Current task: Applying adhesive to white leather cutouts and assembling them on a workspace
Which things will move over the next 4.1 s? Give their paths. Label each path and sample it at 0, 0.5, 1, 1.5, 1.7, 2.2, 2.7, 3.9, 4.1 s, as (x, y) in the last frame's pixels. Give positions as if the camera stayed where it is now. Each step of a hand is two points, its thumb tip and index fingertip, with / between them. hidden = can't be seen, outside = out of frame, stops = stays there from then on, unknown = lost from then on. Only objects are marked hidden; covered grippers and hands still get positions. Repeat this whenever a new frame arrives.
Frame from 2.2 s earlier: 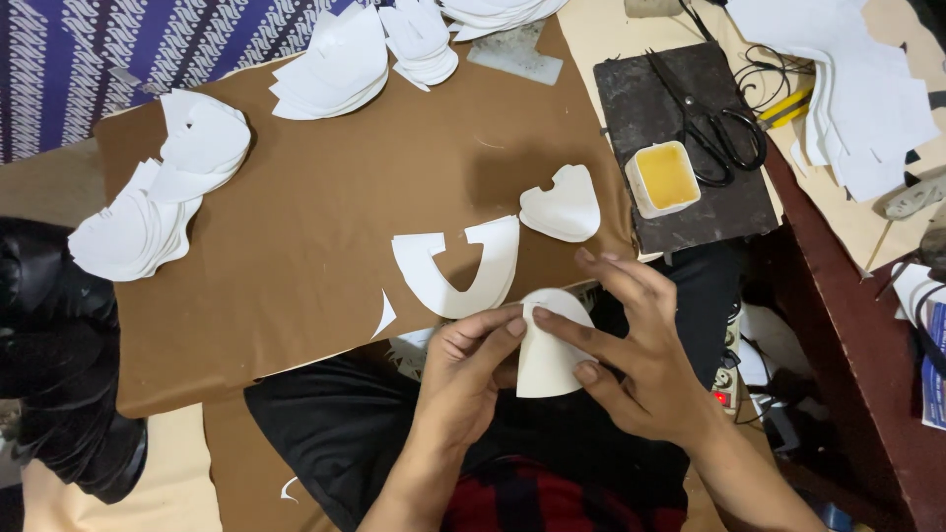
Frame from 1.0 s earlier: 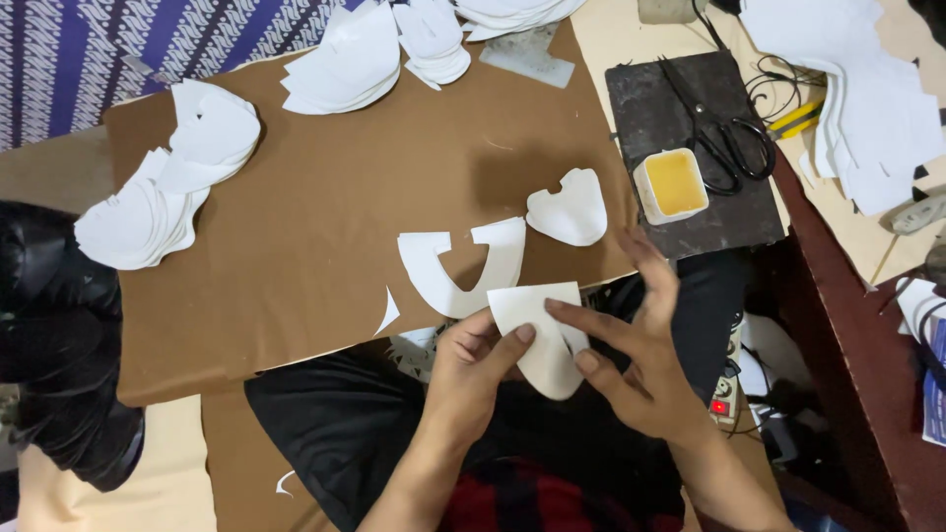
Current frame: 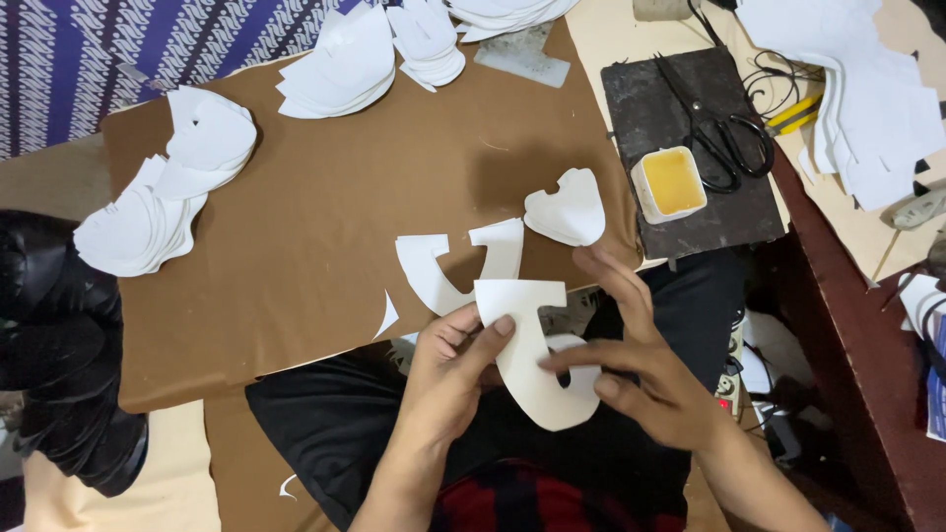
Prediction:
white U-shaped leather cutout: (529, 355) (527, 346) (530, 349) (523, 339) (528, 333) (533, 344) (539, 329) (537, 319) (528, 327)
left hand: (507, 320)/(526, 306) (522, 336)/(535, 310) (522, 337)/(536, 313) (512, 316)/(527, 300) (521, 335)/(534, 316) (516, 331)/(534, 319) (517, 334)/(533, 310) (534, 350)/(541, 344) (521, 339)/(534, 333)
right hand: (595, 380)/(543, 366) (563, 367)/(544, 317) (575, 364)/(548, 307) (556, 381)/(533, 352) (552, 367)/(543, 328) (547, 372)/(530, 318) (548, 375)/(534, 332) (542, 379)/(542, 332) (536, 392)/(536, 334)

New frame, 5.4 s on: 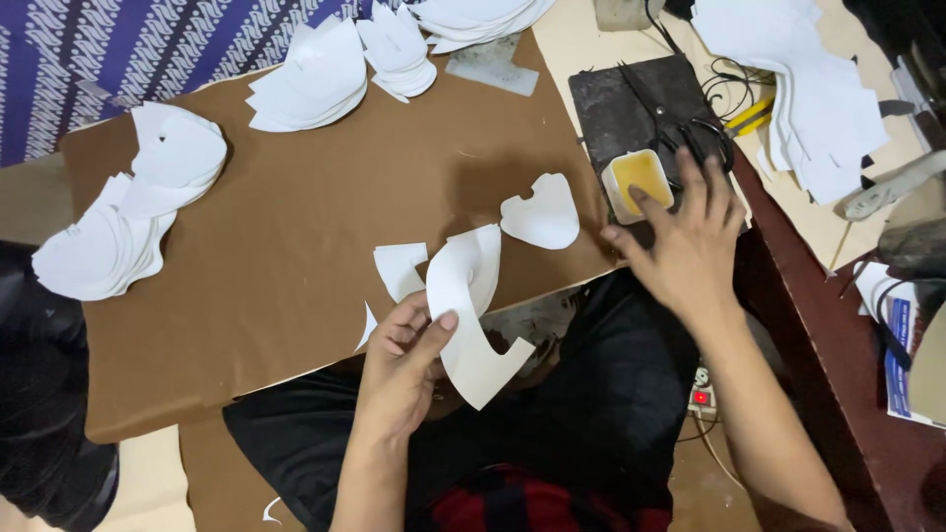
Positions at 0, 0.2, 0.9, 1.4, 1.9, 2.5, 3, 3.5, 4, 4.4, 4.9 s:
white U-shaped leather cutout: (460, 307) (466, 307) (475, 302) (500, 324) (499, 327) (482, 308) (477, 311) (491, 307) (488, 307) (486, 310) (493, 321)
left hand: (451, 318)/(454, 295) (457, 313)/(461, 290) (471, 318)/(479, 295) (492, 331)/(504, 308) (491, 329)/(506, 310) (477, 322)/(491, 300) (477, 327)/(496, 311) (494, 350)/(504, 318) (483, 345)/(499, 317) (492, 348)/(496, 338) (485, 355)/(497, 359)
right hand: (605, 234)/(630, 199) (615, 214)/(641, 191) (647, 228)/(665, 230) (572, 357)/(507, 312) (570, 375)/(505, 303) (524, 360)/(509, 316) (518, 374)/(493, 342) (525, 354)/(507, 325) (520, 387)/(498, 356) (510, 372)/(496, 332) (542, 364)/(493, 346)

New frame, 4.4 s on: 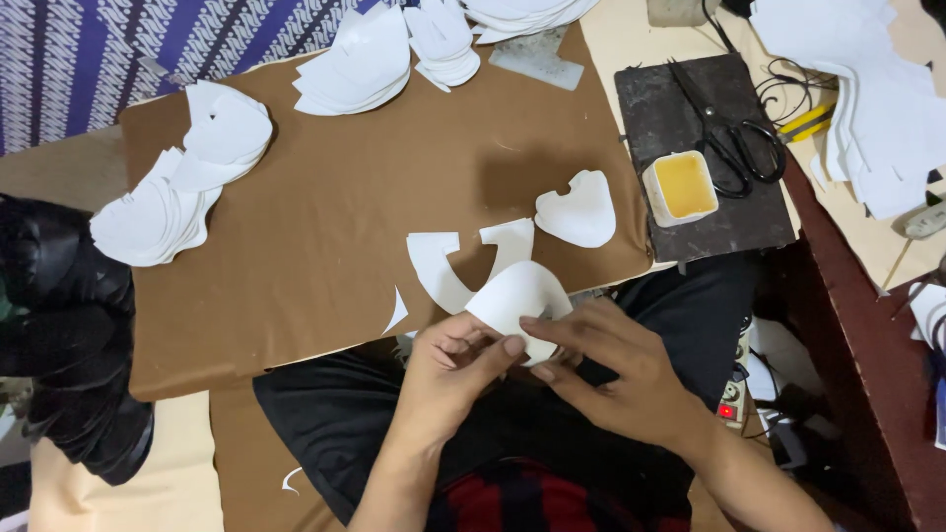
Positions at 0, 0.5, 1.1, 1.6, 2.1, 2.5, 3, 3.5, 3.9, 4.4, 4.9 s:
white U-shaped leather cutout: (517, 303) (523, 315) (524, 319) (515, 303) (513, 221) (411, 168) (409, 186) (398, 183) stops
white U-shaped leather cutout: (455, 296) (455, 296) (455, 296) (455, 296) (455, 296) (455, 296) (455, 296) (455, 296) (455, 296) (471, 283) (458, 274)
left hand: (522, 341)/(526, 332) (514, 347)/(525, 353) (507, 350)/(526, 342) (473, 305)/(491, 296) (458, 247)/(459, 234) (374, 172)/(351, 159) (388, 193)/(368, 186) (429, 254)/(419, 248) (435, 256)/(424, 229) (439, 256)/(432, 244) (450, 280)/(453, 280)
right hand: (539, 367)/(527, 325) (572, 362)/(524, 339) (589, 367)/(534, 374) (550, 300)/(551, 218) (541, 189)/(601, 105) (451, 127)/(487, 50) (441, 148)/(466, 85) (624, 210)/(650, 176) (656, 205)/(675, 188) (673, 234)/(691, 213) (684, 229)/(712, 211)

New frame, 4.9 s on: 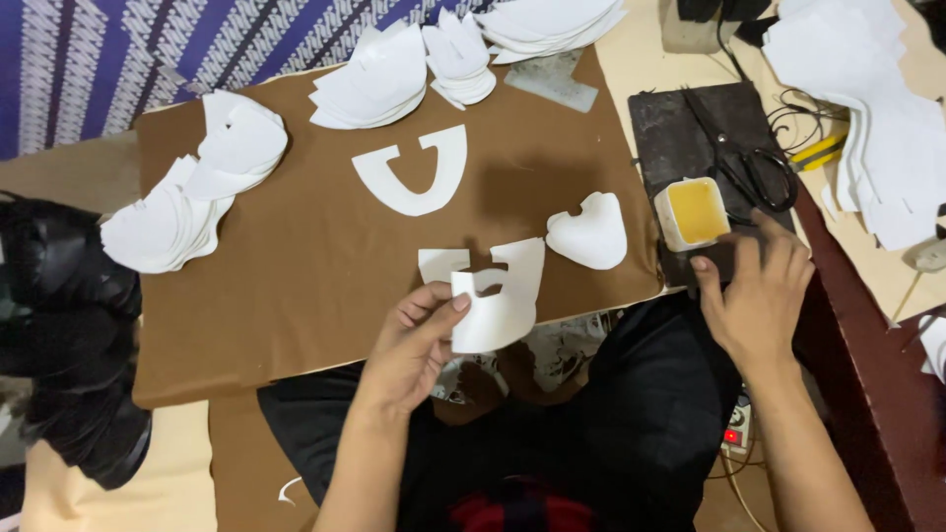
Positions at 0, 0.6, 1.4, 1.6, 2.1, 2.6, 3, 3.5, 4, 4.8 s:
white U-shaped leather cutout: (495, 315) (537, 342) (528, 381) (536, 383) (542, 377) (524, 375) (510, 353) (515, 368) (506, 352) (509, 348)
left hand: (466, 301)/(468, 301) (505, 330)/(506, 315) (516, 350)/(520, 336) (516, 348)/(522, 334) (517, 343)/(528, 327) (509, 325)/(520, 307) (511, 334)/(521, 312) (504, 333)/(523, 322) (490, 319)/(503, 298) (504, 347)/(509, 313)
right hand: (700, 257)/(727, 239) (629, 343)/(610, 306) (583, 389)/(552, 321) (573, 389)/(546, 322) (586, 396)/(538, 340) (559, 376)/(559, 321) (549, 352)/(549, 309) (557, 361)/(526, 329) (543, 381)/(538, 339) (547, 390)/(525, 351)

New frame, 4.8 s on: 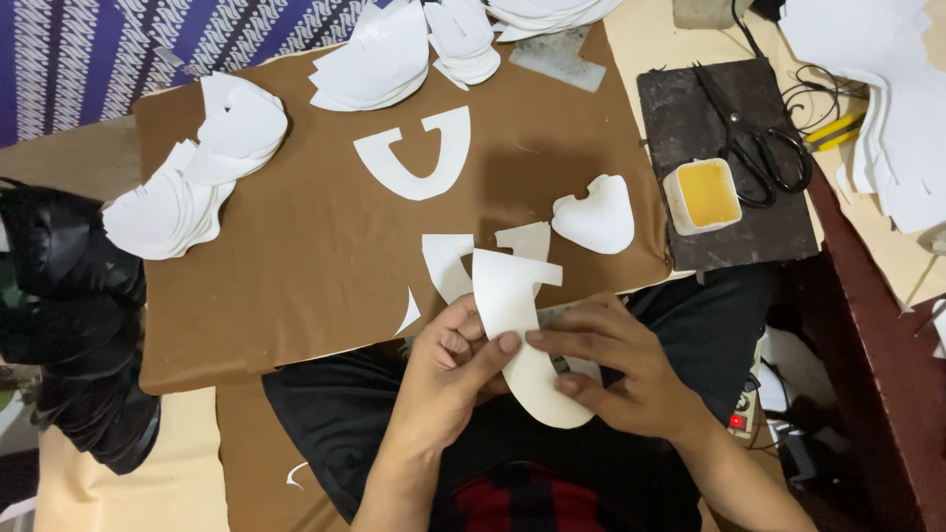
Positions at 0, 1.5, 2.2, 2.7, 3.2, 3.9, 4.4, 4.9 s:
white U-shaped leather cutout: (525, 340) (530, 337) (528, 338) (525, 336) (533, 343) (506, 306) (502, 320) (515, 324)
left hand: (513, 336)/(518, 301) (513, 341)/(528, 322) (515, 333)/(532, 315) (513, 336)/(530, 329) (520, 340)/(539, 328) (498, 334)/(502, 309) (490, 335)/(494, 307) (505, 338)/(508, 305)
right hand: (556, 379)/(534, 340) (554, 376)/(544, 340) (545, 396)/(536, 346) (555, 386)/(543, 356) (558, 401)/(544, 360) (580, 391)/(596, 318) (689, 225)/(701, 204) (710, 244)/(729, 226)

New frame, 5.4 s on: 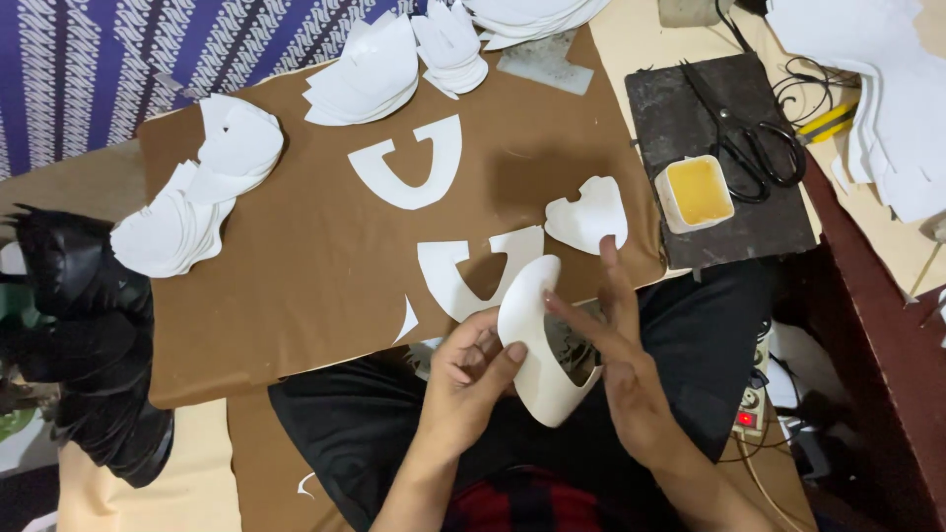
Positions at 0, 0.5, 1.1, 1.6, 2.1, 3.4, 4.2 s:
white U-shaped leather cutout: (526, 328) (518, 336) (510, 335) (507, 338) (508, 336) (522, 323) (525, 323)
left hand: (520, 348)/(521, 314) (509, 346)/(518, 310) (500, 333)/(509, 298) (507, 353)/(512, 317) (509, 344)/(517, 310) (521, 336)/(538, 314) (517, 352)/(527, 343)
right hand: (620, 366)/(551, 300) (608, 386)/(529, 328) (548, 403)/(539, 350) (558, 411)/(526, 336) (580, 420)/(526, 366) (566, 383)/(549, 355) (538, 404)/(533, 348)

